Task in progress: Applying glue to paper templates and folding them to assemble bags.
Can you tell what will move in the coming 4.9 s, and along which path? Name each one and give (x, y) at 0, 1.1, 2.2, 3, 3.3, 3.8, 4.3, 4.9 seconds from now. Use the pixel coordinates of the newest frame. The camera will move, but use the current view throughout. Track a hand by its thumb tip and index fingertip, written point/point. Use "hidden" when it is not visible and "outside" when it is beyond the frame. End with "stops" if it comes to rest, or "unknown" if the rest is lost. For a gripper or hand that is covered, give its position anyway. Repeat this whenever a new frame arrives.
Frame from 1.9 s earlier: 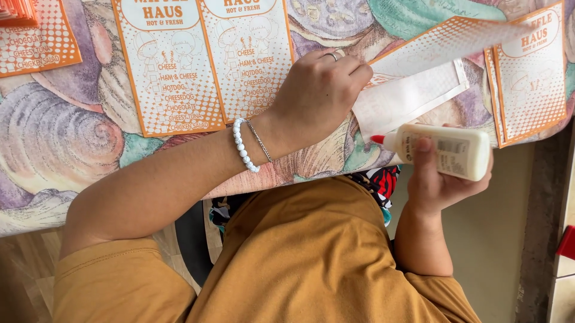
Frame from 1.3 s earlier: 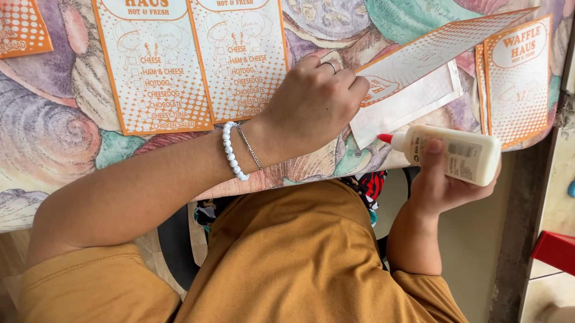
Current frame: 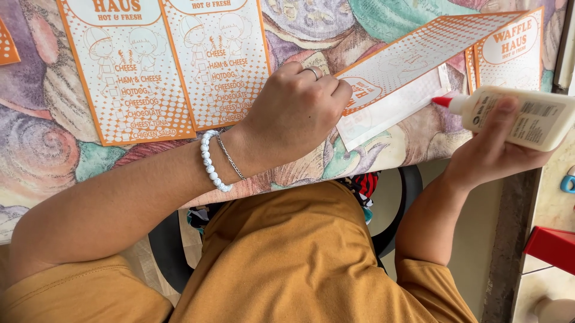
white glue bottle with red tip: (514, 117) (532, 111) outside outside stops
orange and white Waffle Haus paper bag: (399, 81) (407, 87) (404, 104) (453, 188) (464, 215) (447, 218) (415, 226) (420, 222)
left hand: (326, 95)/(328, 106) (350, 99)/(331, 102) (425, 89)/(446, 18) (461, 196)/(456, 165) (458, 198)/(452, 187) (439, 214)/(437, 204) (404, 227)/(398, 220) (377, 206)/(372, 198)
right hand: (509, 105)/(553, 119) (530, 96)/(558, 101) outside (476, 173)/outside (474, 198)/outside (453, 197)/outside (470, 202)/outside (416, 218)/outside

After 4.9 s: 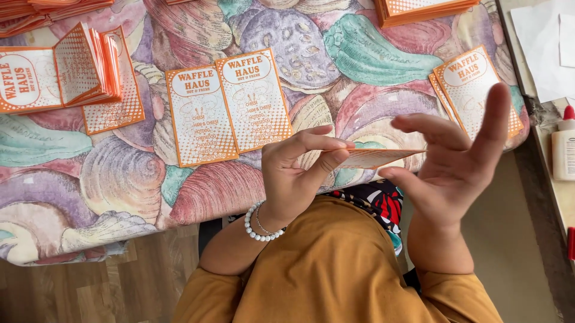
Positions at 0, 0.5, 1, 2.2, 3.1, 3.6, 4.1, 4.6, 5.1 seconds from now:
orange and white Waffle Haus paper bag: (373, 157) (325, 146) (312, 146) (363, 155) (370, 167) (374, 141) (372, 151) (381, 152) (386, 152)
left hand: (343, 150)/(341, 147) (298, 137)/(292, 135) (279, 131)/(272, 130) (336, 147)/(332, 146) (388, 185)/(366, 143) (304, 140)/(305, 142) (325, 136)/(319, 135) (324, 137)/(322, 134) (324, 134)/(325, 135)
right hand: (386, 172)/(509, 97) (427, 157)/(523, 105) (425, 129)/(431, 123) (436, 151)/(422, 148) (395, 157)/(399, 163) (409, 161)/(453, 101) (425, 151)/(484, 106) (455, 135)/(509, 111) (461, 131)/(520, 108)

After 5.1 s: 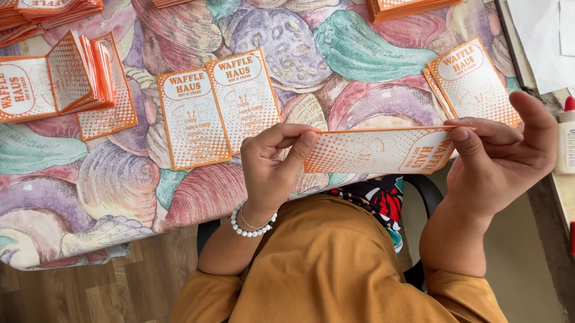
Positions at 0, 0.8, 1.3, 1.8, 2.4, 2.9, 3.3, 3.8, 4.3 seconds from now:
orange and white Waffle Haus paper bag: (379, 150) (358, 133) (363, 129) (365, 126) (349, 130) (370, 132) (463, 129) (476, 105) (476, 105)
orange and white Waffle Haus paper bag: (244, 99) (244, 99) (244, 99) (244, 99) (244, 99) (244, 99) (244, 99) (245, 99) (275, 110)
left hand: (312, 134)/(314, 134) (349, 163)/(335, 127) (343, 158)/(334, 125) (343, 156)/(335, 122) (343, 152)/(335, 122) (355, 163)/(339, 138) (391, 192)/(384, 179) (274, 144)/(265, 122) (286, 142)/(300, 112)
right hand: (455, 126)/(514, 101) (358, 130)/(359, 100) (379, 122)/(374, 94) (398, 121)/(390, 93) (351, 131)/(342, 104) (425, 159)/(437, 154) (480, 138)/(521, 102) (534, 113)/(573, 91) (561, 148)/outside

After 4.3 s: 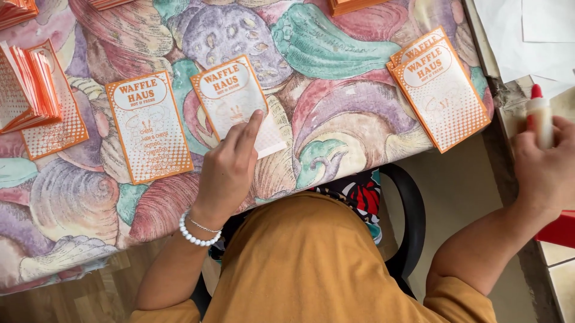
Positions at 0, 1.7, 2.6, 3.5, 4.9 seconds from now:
white glue bottle with red tip: (541, 124) hidden (354, 158) (347, 161) (387, 146)
orange and white Waffle Haus paper bag: (239, 109) (333, 95) (326, 92) stops
left hand: (250, 142)/(259, 112) (300, 189)/(299, 160) (283, 183)/(295, 158) stops

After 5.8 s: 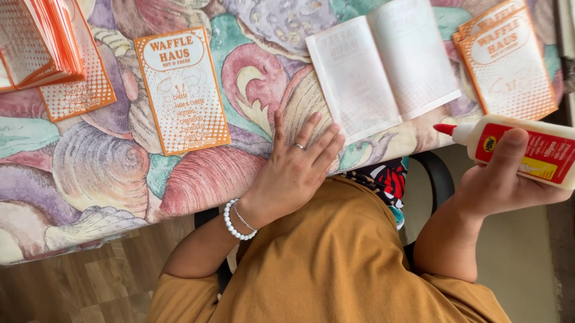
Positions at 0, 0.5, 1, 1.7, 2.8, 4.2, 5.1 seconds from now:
white glue bottle with red tip: (521, 151) (506, 137) (533, 139) (396, 128) (416, 112) (449, 97) (462, 92)
orange and white Waffle Haus paper bag: (385, 68) (383, 74) (352, 73) (343, 54) (335, 50) stops
left hand: (330, 167)/(343, 137) (337, 90)/(363, 80) (330, 93)/(341, 84) (322, 121)/(331, 96) (323, 125)/(331, 94) (320, 124)/(332, 94) (319, 122)/(331, 94)
right hand: (515, 136)/(562, 155) (499, 122)/(520, 131) (530, 126)/(547, 136) (384, 117)/(403, 114) (404, 101)/(437, 112) (438, 84)/(469, 94) (457, 76)/(487, 81)

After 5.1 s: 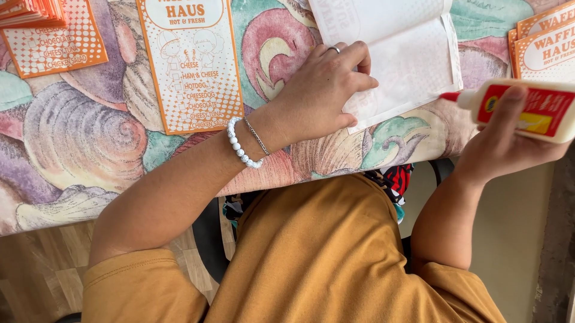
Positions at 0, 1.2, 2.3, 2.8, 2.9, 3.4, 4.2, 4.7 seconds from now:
white glue bottle with red tip: (523, 109) (479, 127) hidden hidden outside outside stops
orange and white Waffle Haus paper bag: (386, 38) (387, 38) (392, 37) (453, 80) (486, 91) (414, 101) (467, 176) (476, 205)
left hand: (352, 120)/(371, 91) (353, 121)/(374, 91) (350, 40)/outside (408, 108)/(431, 24) (434, 139)/(434, 67) (420, 91)/(426, 48) (459, 152)/(457, 140) (464, 168)/(457, 163)
right hand: (521, 89)/(553, 100) (465, 109)/(491, 116) unknown

